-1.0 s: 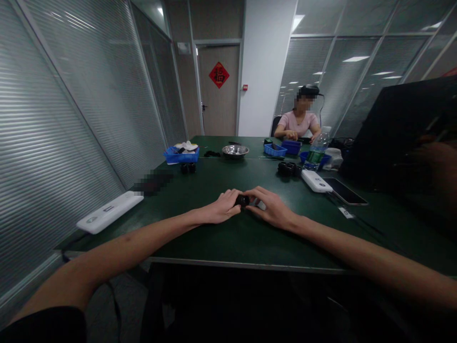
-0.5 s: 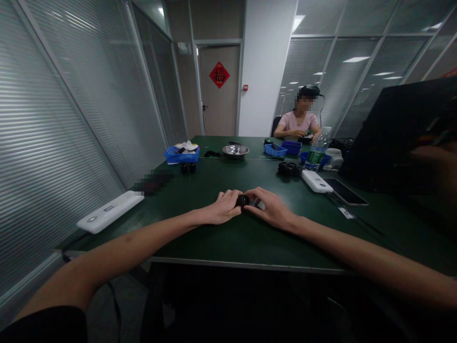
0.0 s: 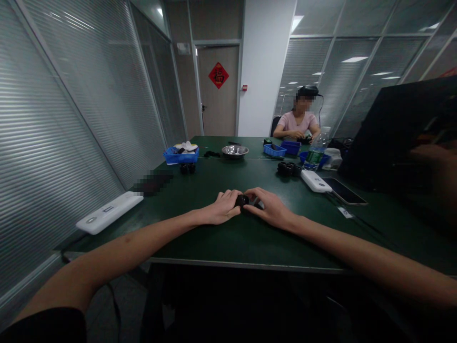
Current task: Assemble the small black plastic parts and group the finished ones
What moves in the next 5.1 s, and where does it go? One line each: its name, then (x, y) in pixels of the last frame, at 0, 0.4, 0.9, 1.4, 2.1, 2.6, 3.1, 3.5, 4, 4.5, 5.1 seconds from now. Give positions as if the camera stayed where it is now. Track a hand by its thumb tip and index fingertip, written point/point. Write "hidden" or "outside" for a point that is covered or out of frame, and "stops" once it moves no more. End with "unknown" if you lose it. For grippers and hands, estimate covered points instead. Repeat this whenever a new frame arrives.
right hand: (247, 208)/(245, 197) (250, 207)/(243, 198) (251, 201)/(246, 194) (251, 204)/(245, 195) (250, 203)/(247, 195) (251, 200)/(248, 193) (252, 200)/(250, 201) (251, 201)/(249, 201) stops

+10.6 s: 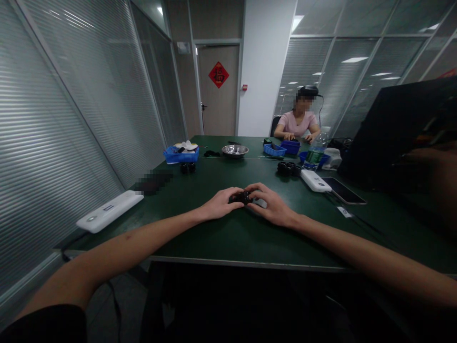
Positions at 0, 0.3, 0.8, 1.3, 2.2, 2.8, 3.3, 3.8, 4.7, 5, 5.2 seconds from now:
right hand: (250, 205)/(249, 204) (250, 206)/(249, 203) (252, 205)/(248, 203) (250, 205)/(250, 204) (251, 199)/(249, 193) (253, 201)/(247, 194) (255, 203)/(247, 197) (255, 204)/(246, 201) (249, 203)/(245, 194) stops

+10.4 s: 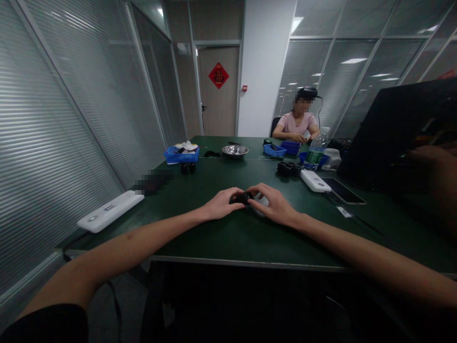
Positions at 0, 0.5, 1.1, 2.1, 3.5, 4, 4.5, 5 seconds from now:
right hand: (250, 202)/(247, 195) (252, 205)/(245, 196) (252, 206)/(245, 197) (253, 206)/(246, 199) (253, 206)/(245, 200) (251, 202)/(249, 194) (254, 205)/(246, 199) (252, 205)/(246, 204)

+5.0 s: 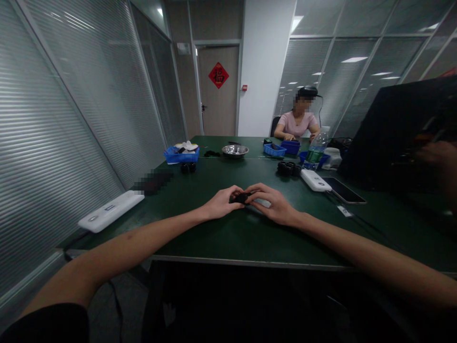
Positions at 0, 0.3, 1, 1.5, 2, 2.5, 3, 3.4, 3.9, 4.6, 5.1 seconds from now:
black plastic cover piece: (246, 198) (247, 197) (247, 199) (247, 200) (246, 198) (246, 198) (247, 199) (247, 199) (249, 196) (256, 198) (255, 198)
left hand: (245, 206)/(246, 195) (245, 206)/(245, 194) (245, 206)/(245, 195) (245, 206)/(245, 194) (245, 206)/(245, 195) (245, 206)/(245, 195) (245, 205)/(245, 195) (245, 205)/(247, 195) (245, 202)/(245, 194) (241, 198)/(238, 190) (242, 203)/(234, 190)
right hand: (253, 204)/(246, 204) (251, 202)/(247, 192) (253, 205)/(245, 197) (253, 206)/(244, 201) (250, 200)/(249, 194) (251, 203)/(248, 195) (254, 205)/(247, 198) (254, 207)/(249, 202) (253, 203)/(246, 193) (254, 203)/(251, 185) (251, 202)/(254, 189)

